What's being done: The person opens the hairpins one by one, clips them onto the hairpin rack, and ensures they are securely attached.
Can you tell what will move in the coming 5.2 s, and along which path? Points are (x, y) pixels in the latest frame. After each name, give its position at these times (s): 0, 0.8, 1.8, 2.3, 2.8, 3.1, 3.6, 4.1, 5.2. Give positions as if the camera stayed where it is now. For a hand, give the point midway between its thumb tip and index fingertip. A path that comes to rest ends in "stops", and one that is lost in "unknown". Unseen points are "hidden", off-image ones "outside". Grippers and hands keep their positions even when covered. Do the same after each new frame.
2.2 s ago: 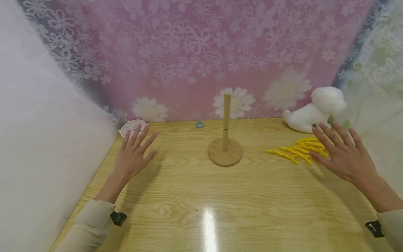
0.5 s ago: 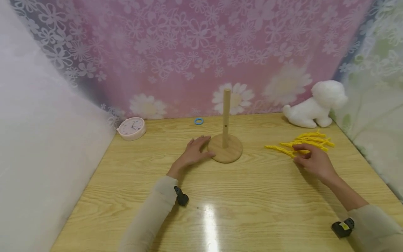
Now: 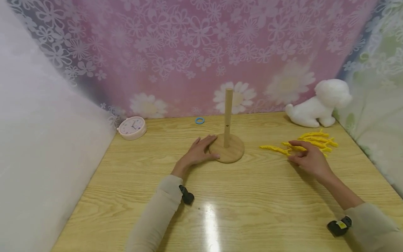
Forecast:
yellow hairpin: (276, 149) (276, 149) (261, 141) (247, 138) (233, 141) (229, 142) stops
right hand: (292, 150) (288, 151) (273, 143) (260, 138) (246, 140) (242, 141) (239, 142) (240, 144) (268, 137)

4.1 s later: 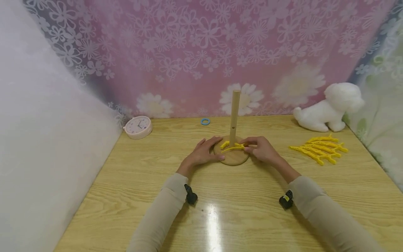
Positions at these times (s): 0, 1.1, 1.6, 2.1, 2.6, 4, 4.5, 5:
yellow hairpin: (307, 153) (307, 153) (307, 153) (307, 153) (296, 153) (284, 143) (276, 133) (260, 134)
right hand: (246, 146) (275, 140) (311, 145) (321, 156) (307, 153) (295, 146) (290, 136) (277, 139)

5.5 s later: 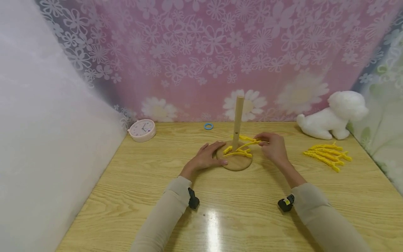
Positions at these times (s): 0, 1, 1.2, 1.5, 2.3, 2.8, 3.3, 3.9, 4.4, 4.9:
yellow hairpin: (249, 141) (238, 146) stops
right hand: (265, 143) (253, 145) (253, 146) (252, 147) (250, 149) (264, 149) (302, 154) (338, 160) (339, 163) (334, 162)

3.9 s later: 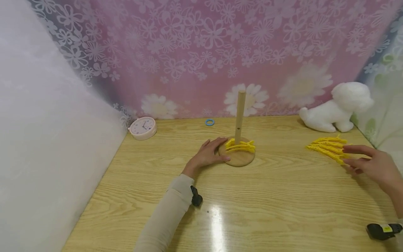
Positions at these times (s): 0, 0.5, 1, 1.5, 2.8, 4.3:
yellow hairpin: (327, 153) (327, 153) (323, 152) (313, 153) (303, 146) (252, 135)
right hand: (343, 154) (344, 157) (338, 156) (329, 157) (318, 149) (265, 134)

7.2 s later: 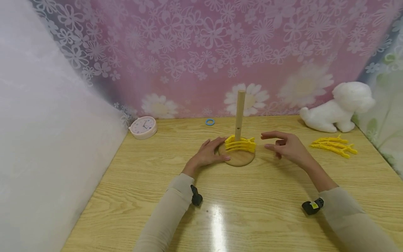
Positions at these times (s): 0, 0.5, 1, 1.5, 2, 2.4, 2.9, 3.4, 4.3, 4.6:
yellow hairpin: (332, 149) (332, 149) (332, 149) (332, 149) (323, 148) (321, 149) (319, 151) (301, 140) (257, 131) (251, 133)
right hand: (266, 141) (303, 142) (338, 147) (345, 149) (338, 149) (335, 154) (331, 154) (314, 143) (273, 130) (264, 131)

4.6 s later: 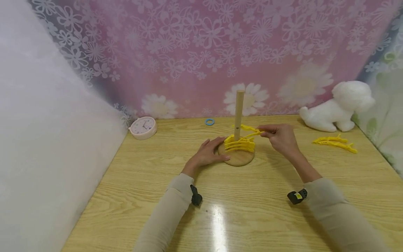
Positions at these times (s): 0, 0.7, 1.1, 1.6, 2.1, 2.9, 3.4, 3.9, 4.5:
yellow hairpin: (250, 132) (238, 135) stops
right hand: (263, 130) (254, 134) (252, 136) (252, 137) (253, 138) (298, 141) (330, 142) (349, 140) (345, 146)

